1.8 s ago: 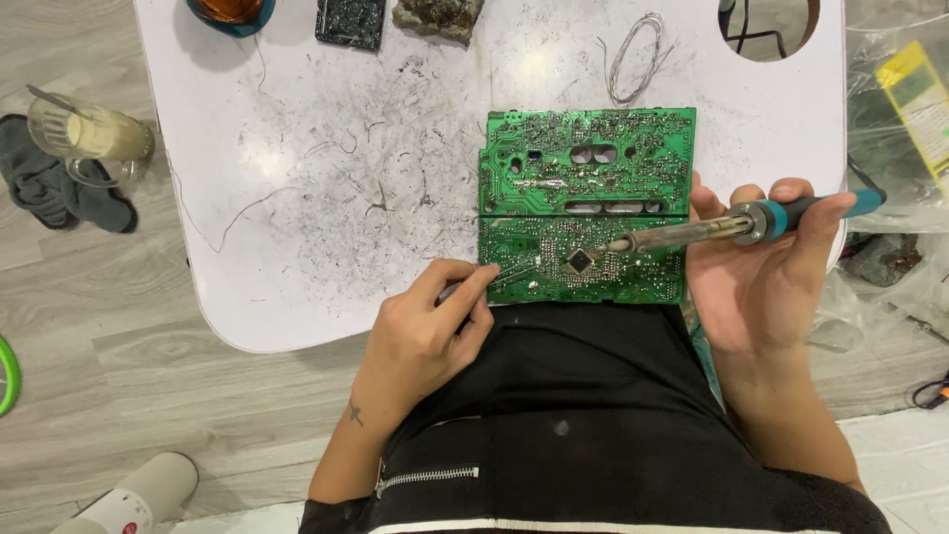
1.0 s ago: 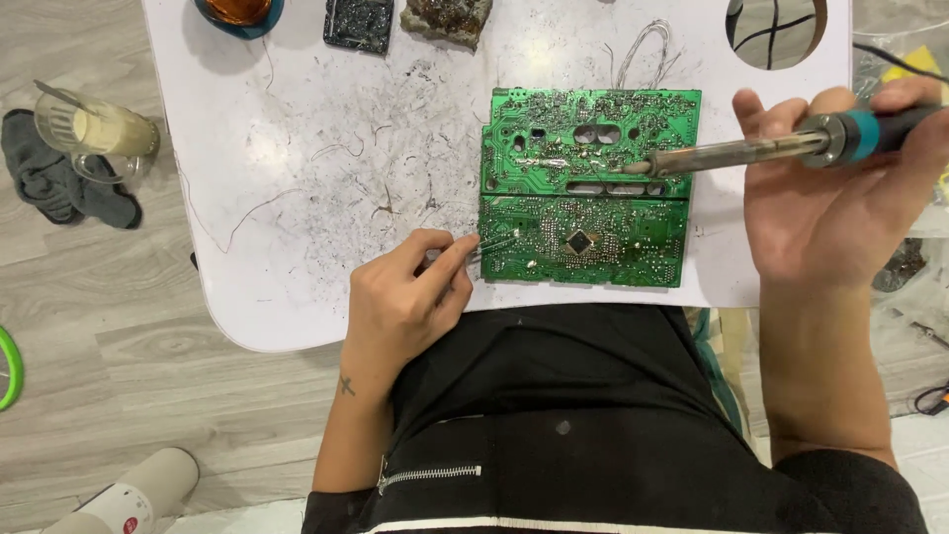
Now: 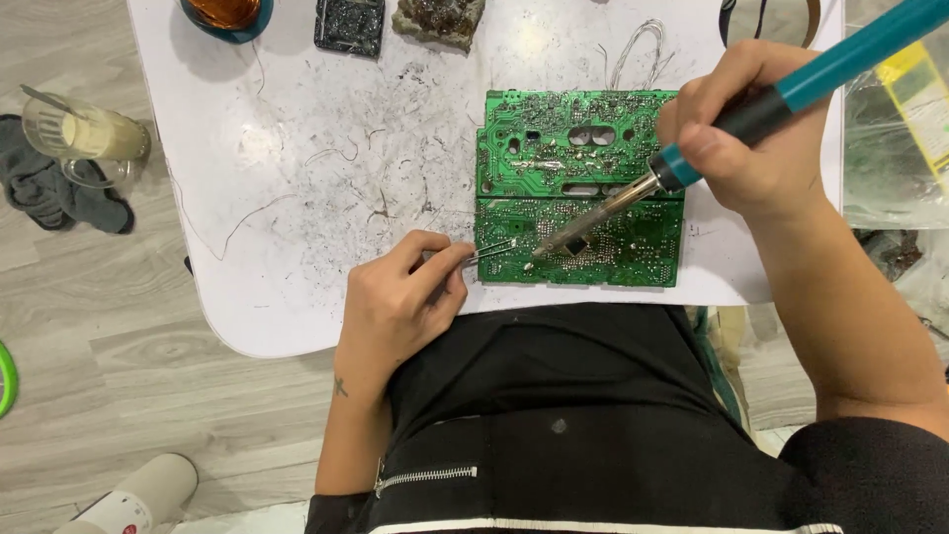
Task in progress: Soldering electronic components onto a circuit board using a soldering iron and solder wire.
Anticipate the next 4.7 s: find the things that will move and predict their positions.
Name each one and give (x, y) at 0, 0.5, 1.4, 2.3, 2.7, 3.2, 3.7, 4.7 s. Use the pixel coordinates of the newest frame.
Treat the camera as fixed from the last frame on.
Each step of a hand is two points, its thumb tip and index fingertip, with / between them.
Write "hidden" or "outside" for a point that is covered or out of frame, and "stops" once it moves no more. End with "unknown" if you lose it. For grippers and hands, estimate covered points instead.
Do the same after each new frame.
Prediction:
teal-handled soldering iron: (678, 165) (637, 182) (632, 180) (645, 179) stops
metal tweezers: (461, 261) (465, 263) (468, 264) (456, 257) (456, 258) (458, 258) (455, 255) (373, 231)
left hand: (449, 265)/(466, 245) (452, 266)/(469, 249) (455, 272)/(471, 253) (447, 267)/(458, 244) (448, 270)/(460, 244) (448, 269)/(460, 243) (447, 268)/(459, 241) (379, 238)/(380, 207)
right hand: (687, 146)/(715, 127) (638, 174)/(664, 157) (634, 173)/(659, 152) (648, 170)/(676, 150) (638, 167)/(665, 144) (644, 163)/(674, 145) (636, 165)/(663, 141) (642, 162)/(671, 142)

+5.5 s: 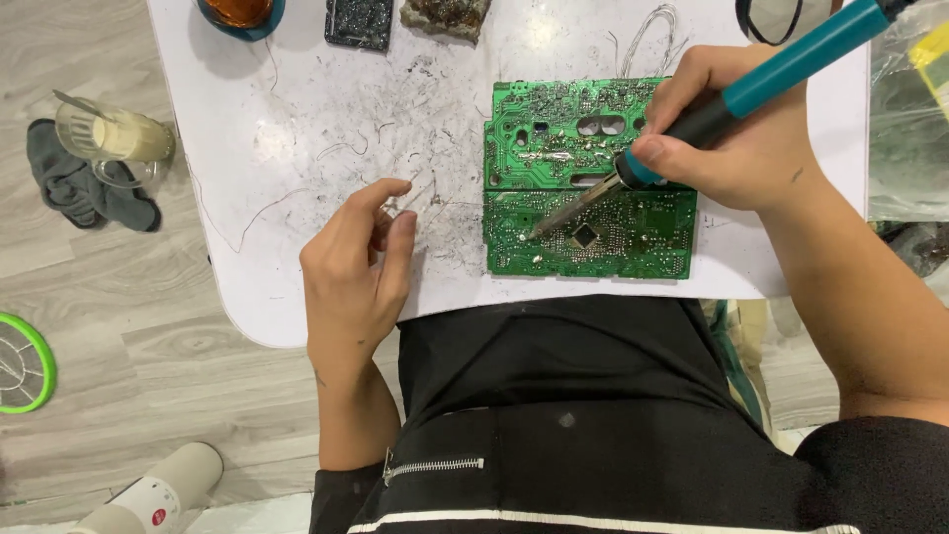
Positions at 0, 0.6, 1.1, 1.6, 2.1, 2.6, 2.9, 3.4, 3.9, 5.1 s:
teal-handled soldering iron: (639, 166) (657, 151) (659, 148) (689, 141) (703, 124) (678, 136) (639, 159) (629, 163) (628, 163) (625, 151)
metal tweezers: (389, 217) (328, 171) (358, 184) stops
green circuit board: (590, 179) (590, 179) (590, 179) (590, 179) (585, 182) (569, 170) stops
left hand: (408, 213)/(403, 188) (330, 183)/(333, 169) (458, 231)/(448, 173) (504, 272)/(509, 232) (506, 271)/(494, 228) (499, 264)/(493, 235) (502, 265)/(491, 244) (504, 267)/(493, 251) stops
right hand: (640, 154)/(664, 130) (656, 137)/(690, 122) (664, 128)/(692, 113) (694, 123)/(729, 109) (715, 98)/(757, 79) (684, 110)/(720, 99) (642, 146)/(668, 125) (630, 156)/(652, 131) (630, 153)/(651, 130) (622, 136)/(641, 117)

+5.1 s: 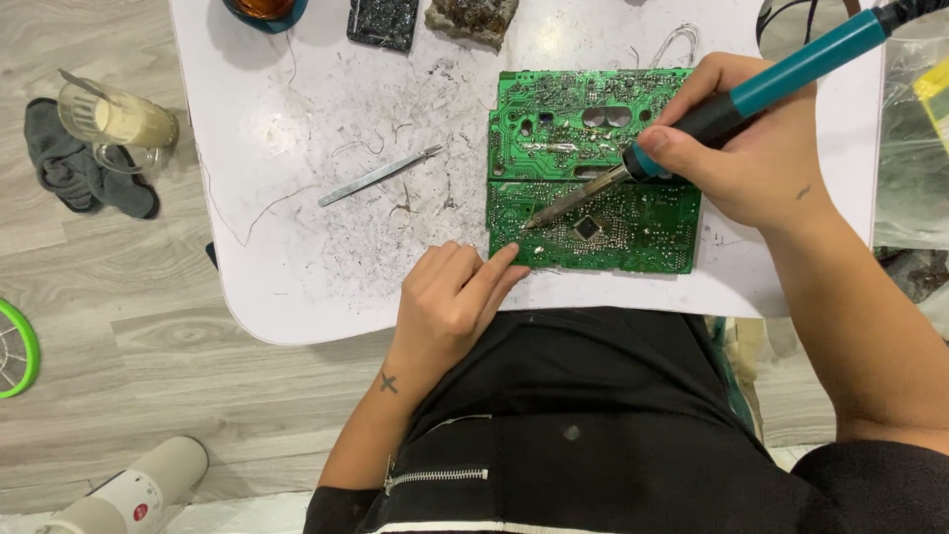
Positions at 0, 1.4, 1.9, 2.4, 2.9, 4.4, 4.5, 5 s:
right hand: (645, 143)/(665, 126) (650, 140)/(669, 123) (652, 140)/(670, 123) (664, 132)/(682, 120) (661, 133)/(677, 122) (659, 128)/(676, 115) (658, 128)/(677, 116) (663, 122)/(686, 113)

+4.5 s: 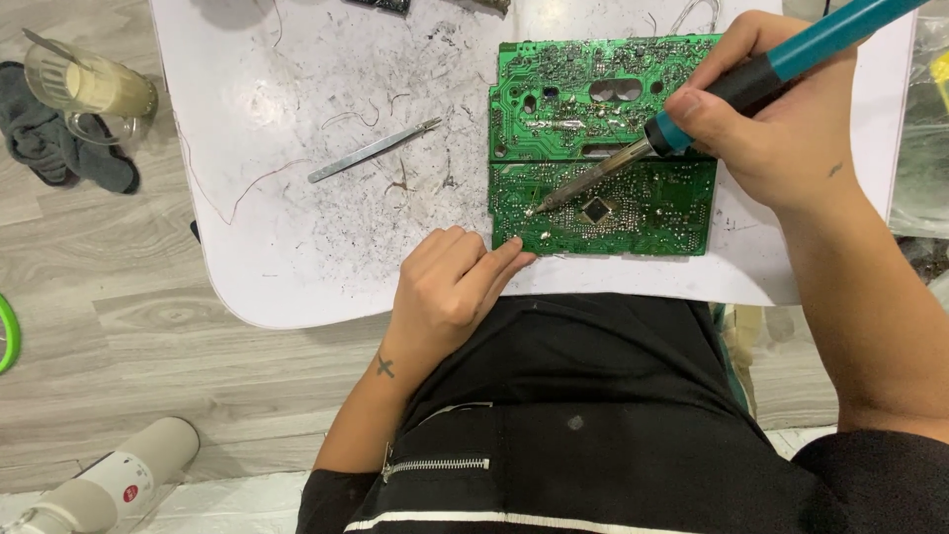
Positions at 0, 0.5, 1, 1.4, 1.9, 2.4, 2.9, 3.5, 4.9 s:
teal-handled soldering iron: (669, 132) (675, 128) (670, 130) (675, 128) (684, 124) (696, 118) (712, 106) (717, 105) (671, 132)
metal tweezers: (374, 151) (374, 151) (374, 151) (374, 151) (374, 151) (388, 148) (465, 174) (483, 198) (473, 201)
left hand: (527, 251)/(514, 246) (526, 251)/(514, 246) (527, 249)/(514, 247) (526, 250)/(514, 246) (535, 267)/(515, 234) (398, 159)/(386, 140) (458, 183)/(443, 169) (474, 206)/(478, 200) (453, 202)/(467, 205)
right hand: (675, 107)/(695, 94) (680, 99)/(706, 90) (675, 105)/(696, 94) (682, 101)/(706, 87) (694, 95)/(714, 80) (712, 87)/(732, 77) (730, 73)/(744, 63) (737, 71)/(748, 66) (677, 105)/(696, 93)

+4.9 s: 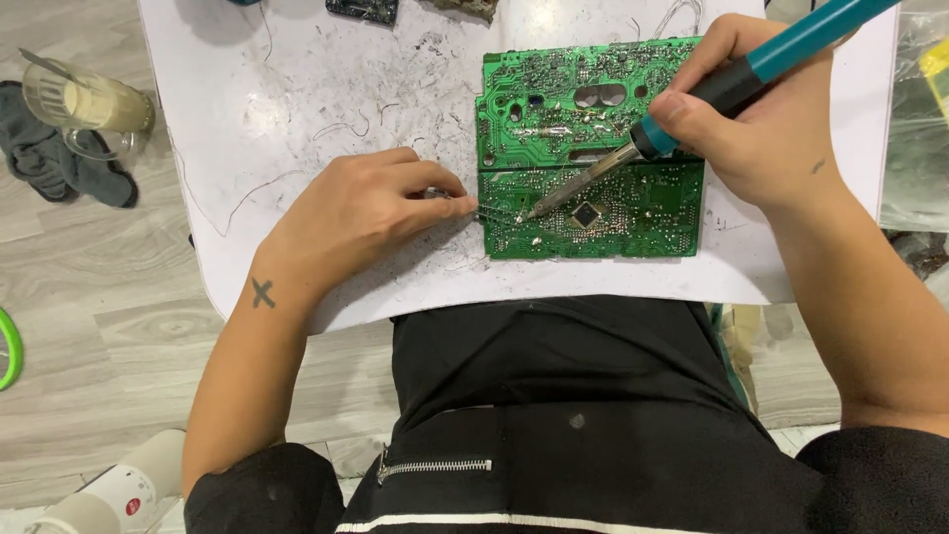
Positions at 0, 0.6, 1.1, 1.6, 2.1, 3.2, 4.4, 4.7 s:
teal-handled soldering iron: (655, 135) (654, 134) (650, 135) (648, 133) (650, 137) (650, 142) (659, 165) (663, 165)
right hand: (660, 108)/(679, 97) (658, 108)/(676, 98) (657, 111)/(674, 96) (653, 111)/(672, 96) (654, 116)/(670, 101) (656, 136)/(672, 117) (684, 168)/(666, 139) (689, 166)/(670, 140)

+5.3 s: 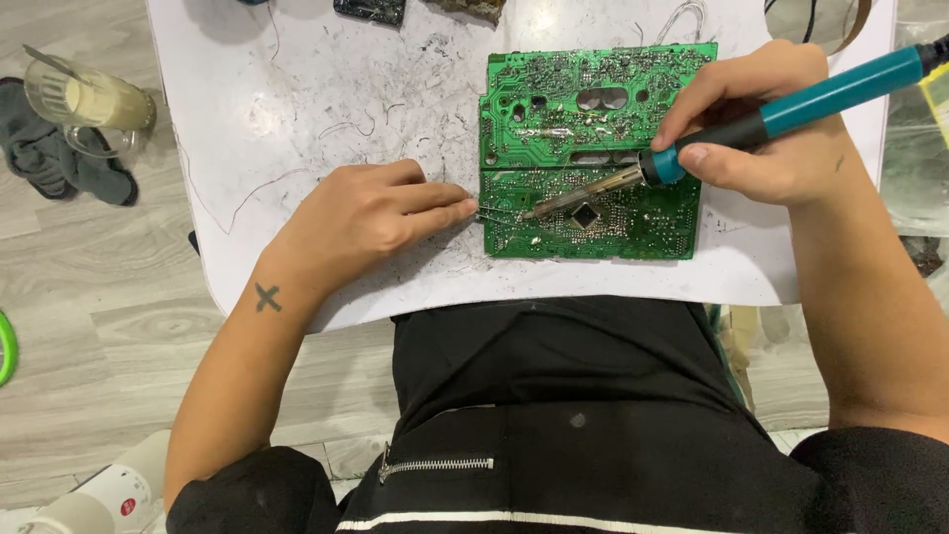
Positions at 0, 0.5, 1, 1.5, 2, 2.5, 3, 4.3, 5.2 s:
right hand: (689, 167)/(669, 137) (693, 165)/(672, 139) (690, 164)/(672, 139) (688, 170)/(681, 157) (689, 165)/(675, 144) (688, 168)/(677, 151) (699, 175)/(680, 156) (696, 173)/(683, 159) (686, 176)/(673, 159)

